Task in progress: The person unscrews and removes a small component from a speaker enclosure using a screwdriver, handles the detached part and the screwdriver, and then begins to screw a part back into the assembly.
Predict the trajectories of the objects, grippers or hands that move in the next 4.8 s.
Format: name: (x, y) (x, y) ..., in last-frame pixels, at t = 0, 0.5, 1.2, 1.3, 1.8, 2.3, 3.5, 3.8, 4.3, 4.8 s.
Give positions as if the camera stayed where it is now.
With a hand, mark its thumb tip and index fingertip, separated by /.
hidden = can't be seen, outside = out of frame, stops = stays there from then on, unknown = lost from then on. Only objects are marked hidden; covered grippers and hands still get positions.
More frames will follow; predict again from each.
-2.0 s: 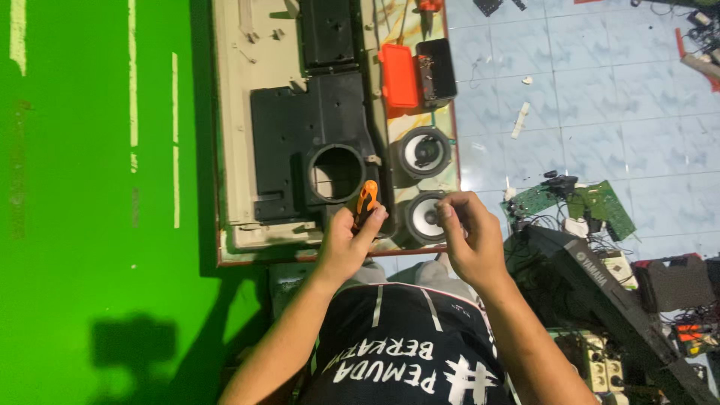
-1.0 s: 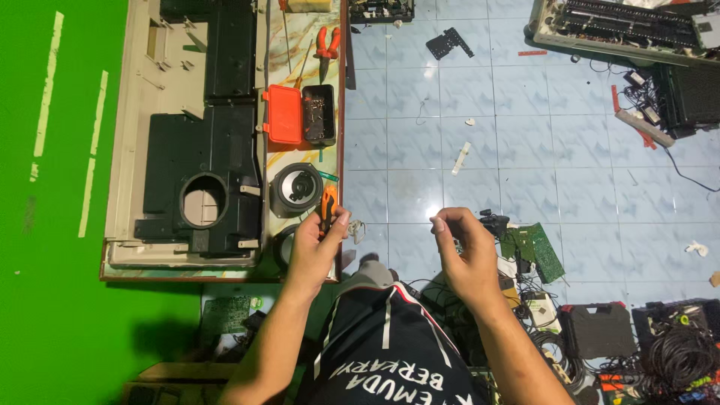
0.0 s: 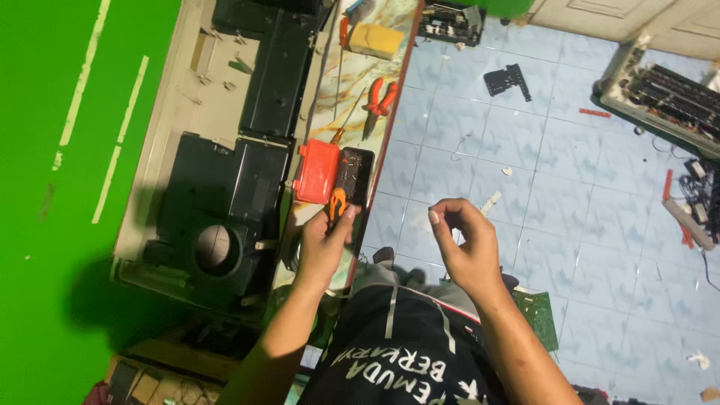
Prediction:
long screwdriver with orange and black handle: (336, 206) (327, 198) (314, 202) (315, 196) (355, 181) (347, 180) stops
left hand: (352, 212)/(359, 214) (346, 190)/(356, 188) (330, 201)/(337, 191) (326, 192)/(336, 186) (363, 188)/(358, 185) (356, 187)/(351, 185) (353, 185)/(348, 185) (356, 178)/(348, 186) (352, 187)/(355, 188) (351, 188)/(348, 189)
right hand: (434, 216)/(435, 215) (399, 161)/(403, 158) (353, 159)/(350, 154) (356, 163)/(352, 159) (366, 186)/(363, 184) (362, 189)/(358, 183) (366, 179)/(354, 180) (368, 170)/(360, 172) (361, 173)/(353, 174) (360, 174)/(353, 174)

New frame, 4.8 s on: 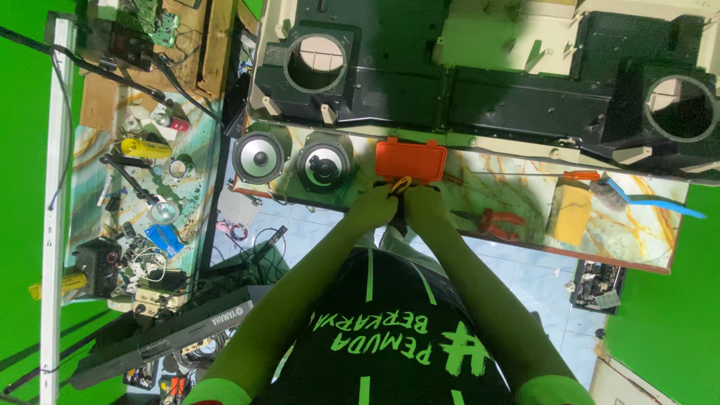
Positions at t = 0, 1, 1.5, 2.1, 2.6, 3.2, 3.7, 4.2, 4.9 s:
long screwdriver with orange and black handle: (399, 187) (410, 194) (416, 192) (442, 178) (505, 163) (553, 210) (563, 222) (554, 216) (567, 209)
left hand: (394, 197)/(395, 192) (403, 185)/(408, 190) (403, 185)/(402, 179) (415, 197)/(413, 184) (401, 190)/(400, 172) (390, 170)/(400, 170) (402, 171)/(413, 172) (401, 176)/(414, 178) (407, 172)/(419, 175)
right hand: (412, 203)/(412, 194) (421, 199)/(418, 188) (424, 196)/(416, 187) (424, 200)/(426, 190) (444, 183)/(445, 181) (441, 185)/(434, 173) (432, 192)/(430, 178) (430, 191)/(430, 183) (436, 185)/(437, 176)

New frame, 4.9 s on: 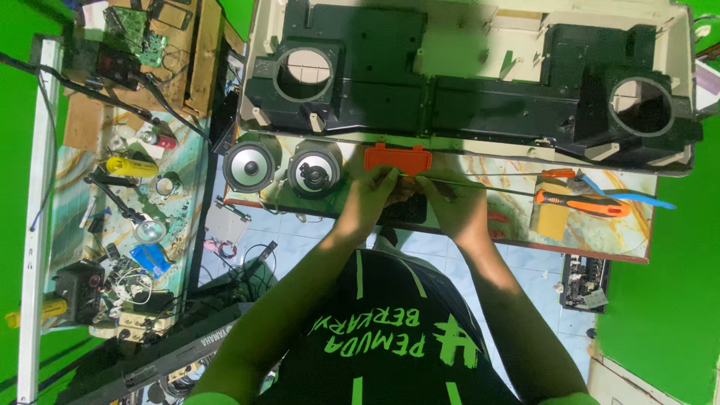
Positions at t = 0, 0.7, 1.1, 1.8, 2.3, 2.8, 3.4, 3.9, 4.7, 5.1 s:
long screwdriver with orange and black handle: (544, 198) (545, 204) (527, 199) (419, 180) (295, 192) (237, 188) (224, 123) (204, 131) (159, 89) (191, 100)
left hand: (394, 173)/(405, 176) (393, 173)/(406, 178) (395, 190)/(394, 178) (312, 215)/(303, 187) (220, 239)/(221, 227) (126, 253)/(138, 242) (121, 196)/(122, 186) (119, 131)/(132, 127) (93, 63)/(113, 66) (143, 29)/(159, 39)
right hand: (422, 182)/(422, 174) (426, 186)/(427, 181) (418, 188)/(419, 179) (332, 201)/(335, 194) (220, 231)/(222, 225) (168, 232)/(164, 226) (148, 174)/(150, 169) (131, 131)/(133, 126) (102, 63)/(108, 60) (161, 31)/(168, 25)

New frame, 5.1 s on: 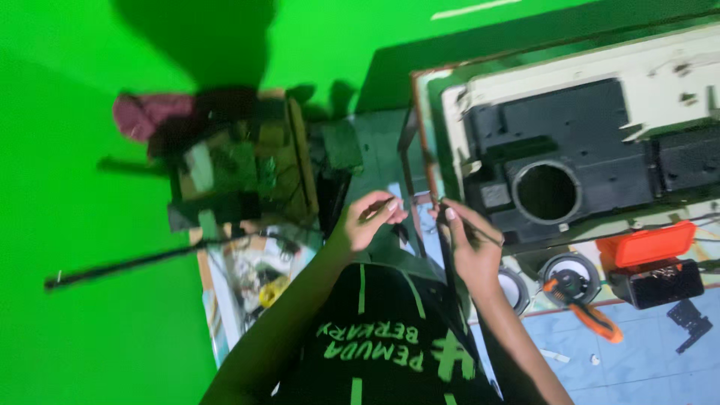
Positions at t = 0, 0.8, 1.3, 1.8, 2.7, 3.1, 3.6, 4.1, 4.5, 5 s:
long screwdriver with orange and black handle: (557, 290) (590, 287) (558, 306) (521, 303) (516, 284) (493, 248) (480, 245) (467, 242) (463, 243) (465, 249)
left hand: (393, 204)/(399, 204) (495, 148)/(496, 154) (503, 167)/(505, 175) (489, 181)/(491, 187) (500, 168)/(514, 171) (506, 167)/(514, 171) (472, 166)/(480, 166) (474, 192)/(491, 190) (478, 190)/(490, 195) (468, 178)/(494, 173)
right hand: (450, 213)/(446, 202) (518, 172)/(519, 171) (523, 184)/(523, 185) (506, 189)/(514, 189) (499, 187)/(504, 190) (484, 188)/(493, 186) (471, 189)/(476, 190) (455, 197)/(466, 199) (454, 197)/(463, 200) (465, 195)/(474, 194)

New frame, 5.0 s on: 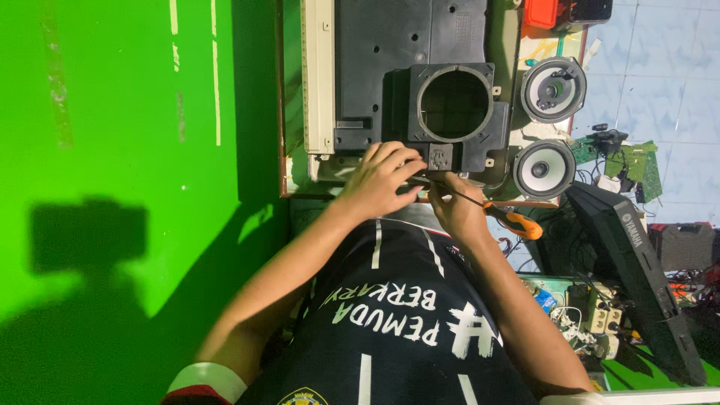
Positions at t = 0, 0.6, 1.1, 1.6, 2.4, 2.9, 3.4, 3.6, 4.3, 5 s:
long screwdriver with orange and black handle: (494, 210) (488, 204) (484, 204) (479, 206) (477, 206) (475, 206) (474, 206) (475, 205) (471, 202) (452, 197)
left hand: (419, 190)/(422, 163) (405, 192)/(409, 172) (404, 191)/(405, 176) (404, 192)/(406, 178) (403, 192)/(406, 178) (403, 192)/(406, 177) (404, 191)/(406, 176) (403, 191)/(406, 177) (405, 195)/(411, 169) (439, 200)/(453, 184)

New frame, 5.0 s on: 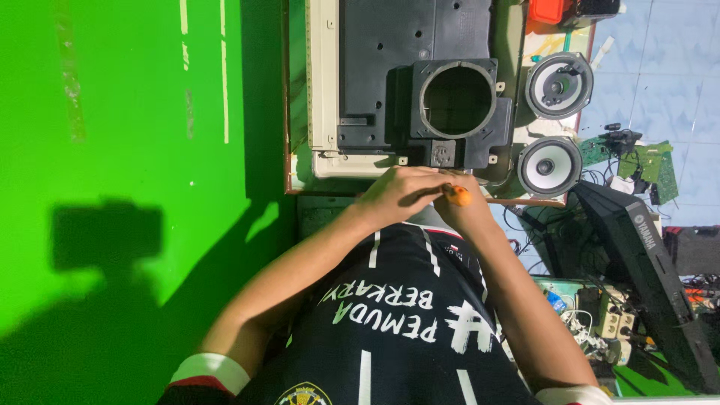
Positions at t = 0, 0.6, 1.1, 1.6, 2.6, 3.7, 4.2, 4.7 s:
long screwdriver with orange and black handle: (453, 194) (457, 190) (466, 196) (454, 194) (449, 197) (450, 194) (451, 192) (464, 179)
left hand: (440, 195)/(454, 179) (436, 188)/(443, 187) (454, 203)/(464, 184) (458, 198)/(454, 180) (453, 206)/(457, 177) (456, 196)/(458, 185) (450, 194)/(449, 191) (443, 185)/(449, 175)
right hand: (434, 195)/(431, 186) (466, 200)/(447, 168) (453, 209)/(467, 187) (458, 206)/(458, 188) (455, 204)/(443, 187) (463, 200)/(456, 187) (463, 201)/(451, 187) (465, 196)/(466, 173)

